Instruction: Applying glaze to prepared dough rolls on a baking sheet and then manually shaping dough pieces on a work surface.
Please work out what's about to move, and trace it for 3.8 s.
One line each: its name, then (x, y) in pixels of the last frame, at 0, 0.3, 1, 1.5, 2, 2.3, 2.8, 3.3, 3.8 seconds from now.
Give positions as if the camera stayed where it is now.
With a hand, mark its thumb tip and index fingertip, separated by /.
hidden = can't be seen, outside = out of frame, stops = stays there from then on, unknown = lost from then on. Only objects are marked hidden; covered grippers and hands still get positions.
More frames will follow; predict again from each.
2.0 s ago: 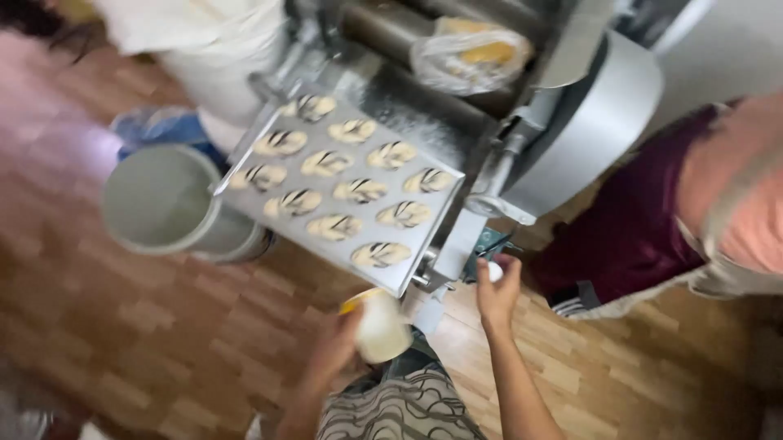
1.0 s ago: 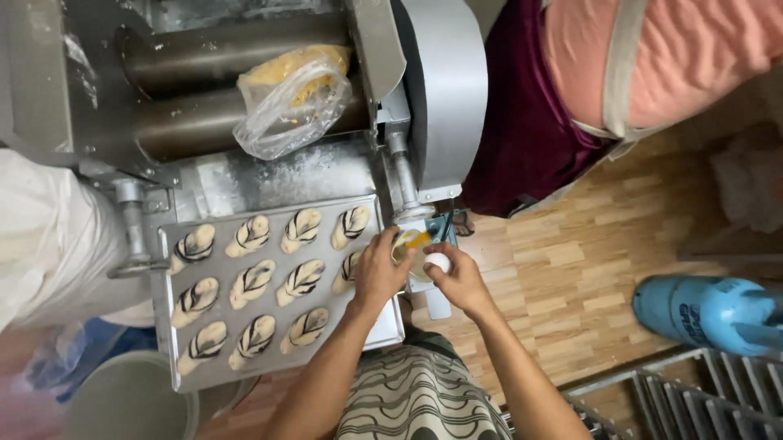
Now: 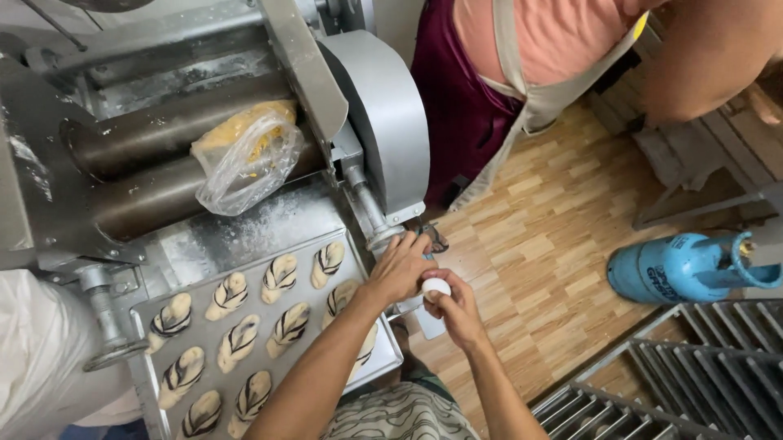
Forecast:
small translucent plastic tub: (405, 270) (409, 273) (404, 259) (399, 253) stops
yellow pastry brush with black tip: (404, 256) (397, 250) (383, 250) stops
white egg: (436, 288) (445, 288) (430, 271) (415, 271) (411, 272) (414, 263) (416, 263) (414, 264) (385, 279)
left hand: (428, 276)/(428, 275) (404, 250)/(395, 246) (390, 252)/(364, 222) (405, 279)/(404, 254) (403, 281)/(415, 260) (406, 271)/(413, 250) (400, 269)/(410, 256) (398, 271)/(403, 256) (371, 280)/(372, 268)
right hand: (430, 293)/(424, 276) (435, 289)/(431, 274) (431, 276)/(418, 254) (416, 264)/(405, 259) (414, 270)/(406, 258) (415, 270)/(416, 249) (413, 275)/(417, 249) (411, 275)/(419, 248) (396, 277)/(392, 266)

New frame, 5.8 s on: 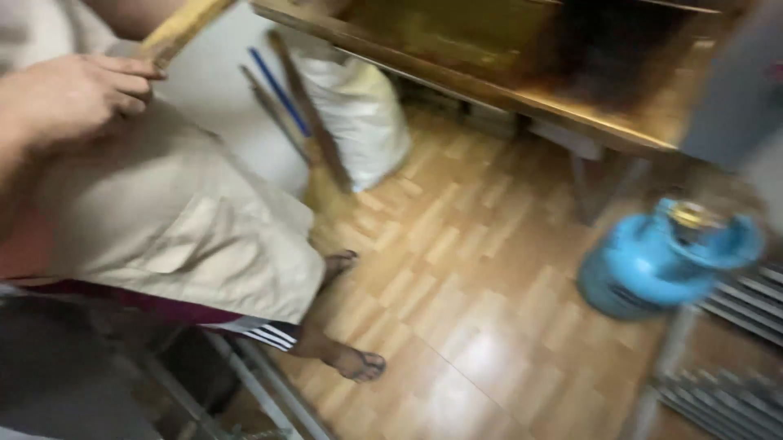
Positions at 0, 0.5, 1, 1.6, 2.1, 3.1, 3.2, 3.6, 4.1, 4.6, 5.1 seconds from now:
left hand: (137, 129)/(119, 127) (35, 44)/(2, 33) outside outside outside outside outside outside outside outside outside
right hand: (472, 360)/(456, 352) (389, 275)/(379, 275) (460, 402)/(459, 393) outside outside outside outside outside outside outside outside

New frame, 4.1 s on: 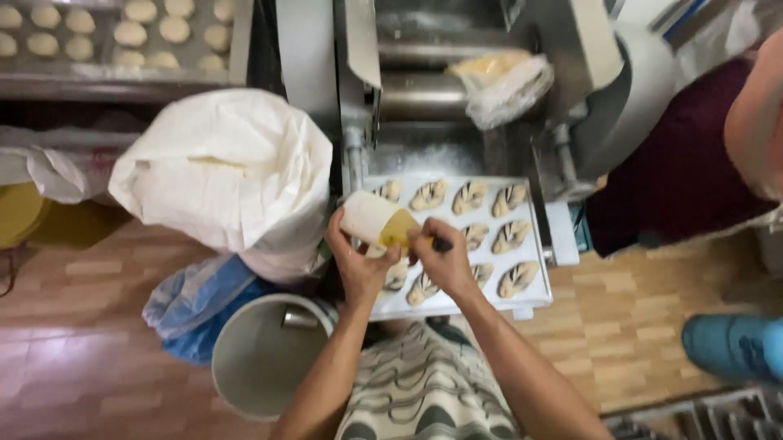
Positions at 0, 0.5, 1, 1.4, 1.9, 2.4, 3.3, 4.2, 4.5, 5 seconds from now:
small translucent plastic tub: (378, 224) (406, 208) (373, 227) (337, 222) (363, 204) (351, 213) (305, 246) (293, 254) (309, 252) (333, 256)
yellow pastry brush with black tip: (422, 240) (426, 233) (417, 258) (428, 238) (426, 208) (471, 186) (399, 251) (462, 217) (421, 265) (476, 216)
left hand: (401, 245)/(339, 209) (408, 244)/(346, 210) (376, 256)/(318, 240) (348, 249)/(305, 250) (335, 254)/(288, 251) (306, 259)/(271, 256) (282, 282)/(247, 283) (277, 284)/(234, 290) (289, 283)/(247, 286) (318, 283)/(270, 278)
right hand: (422, 224)/(422, 239) (426, 226)/(423, 235) (419, 246)/(427, 264) (442, 225)/(450, 238) (420, 202)/(421, 213) (469, 193)/(465, 201) (415, 238)/(408, 249) (468, 215)/(467, 222) (436, 261)/(437, 265) (467, 217)/(468, 223)

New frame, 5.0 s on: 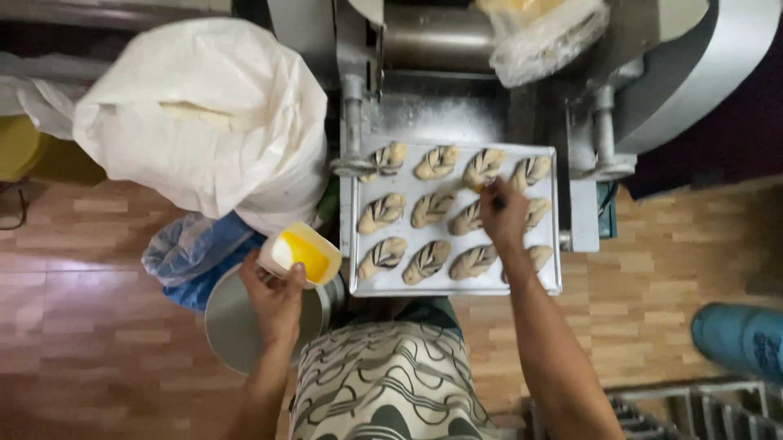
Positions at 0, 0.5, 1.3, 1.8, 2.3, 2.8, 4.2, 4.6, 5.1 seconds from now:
small translucent plastic tub: (300, 254) (340, 254) (307, 259) (306, 253) (311, 245) (336, 240) (421, 217) (401, 220) (431, 213)
yellow pastry brush with black tip: (489, 193) (383, 268) (433, 274) (387, 301) (499, 252) (425, 299) (480, 246) (511, 243) (572, 200)
left hand: (303, 259)/(254, 248) (352, 266)/(298, 234) (311, 262)/(267, 251) (308, 257)/(264, 246) (310, 248)/(267, 234) (339, 247)/(293, 222) (426, 229)/(382, 193) (404, 230)/(365, 196) (444, 224)/(393, 185)
right hand: (479, 193)/(479, 200) (378, 266)/(387, 274) (424, 266)/(425, 273) (386, 302)/(394, 306) (488, 265)/(488, 271) (442, 297)/(441, 290) (486, 256)/(486, 244) (515, 240)/(507, 250) (584, 196)/(581, 203)

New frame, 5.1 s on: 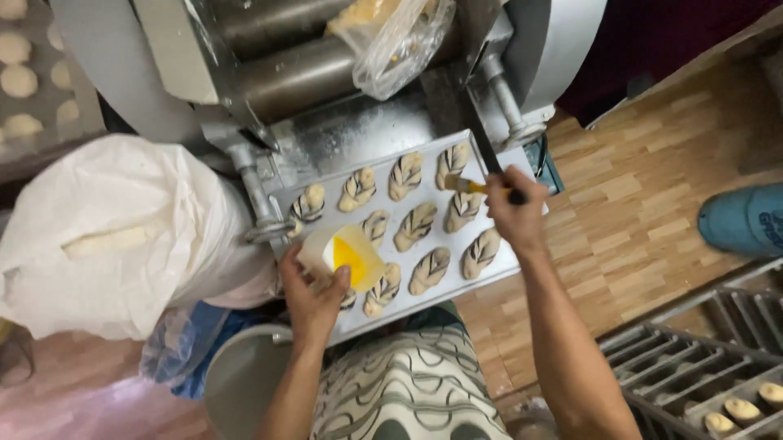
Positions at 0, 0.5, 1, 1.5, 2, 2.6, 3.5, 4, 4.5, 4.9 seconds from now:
small translucent plastic tub: (341, 258) (396, 233) (372, 233) (375, 252) (378, 253) (373, 266) (345, 288) (384, 298) (371, 286) (342, 290)
yellow pastry brush with black tip: (480, 188) (474, 249) (469, 179) (467, 178) (491, 238) (481, 231) (442, 302) (419, 330) (454, 294) (507, 295)
left hand: (353, 267)/(297, 244) (403, 243)/(354, 219) (380, 245)/(325, 233) (379, 256)/(326, 251) (384, 260)/(330, 253) (380, 272)/(325, 267) (350, 294)/(298, 286) (397, 319)/(342, 279) (377, 294)/(331, 267) (345, 301)/(300, 277)
right hand: (489, 180)/(489, 189) (475, 244)/(481, 245) (468, 182)/(471, 183) (477, 183)/(474, 181) (493, 241)/(491, 239) (480, 236)/(483, 238) (446, 305)/(454, 309) (414, 339)/(424, 343) (463, 285)/(465, 299) (497, 287)/(494, 289)

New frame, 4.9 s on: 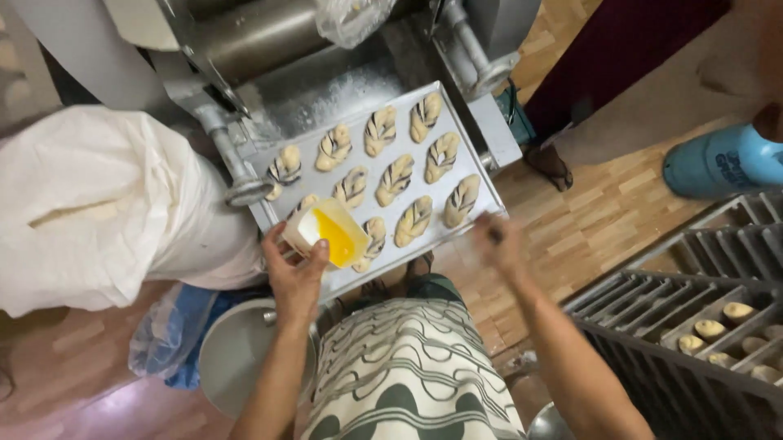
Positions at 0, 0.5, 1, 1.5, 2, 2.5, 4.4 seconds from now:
small translucent plastic tub: (325, 233) (334, 229) (327, 227) (348, 219) (467, 186) (508, 114) outside
yellow pastry brush with black tip: (486, 231) (508, 177) (465, 209) (535, 180) (505, 203) (535, 121) (222, 20)
left hand: (330, 242)/(282, 226) (337, 235)/(288, 214) (333, 233)/(284, 216) (352, 222)/(306, 200) (470, 186)/(434, 163) (418, 173)/(418, 169) (251, 306)/(237, 299)
right hand: (476, 225)/(473, 227) (506, 190)/(511, 193) (467, 211)/(464, 207) (542, 174)/(540, 187) (477, 183)/(496, 177) (514, 105)/(522, 109) outside

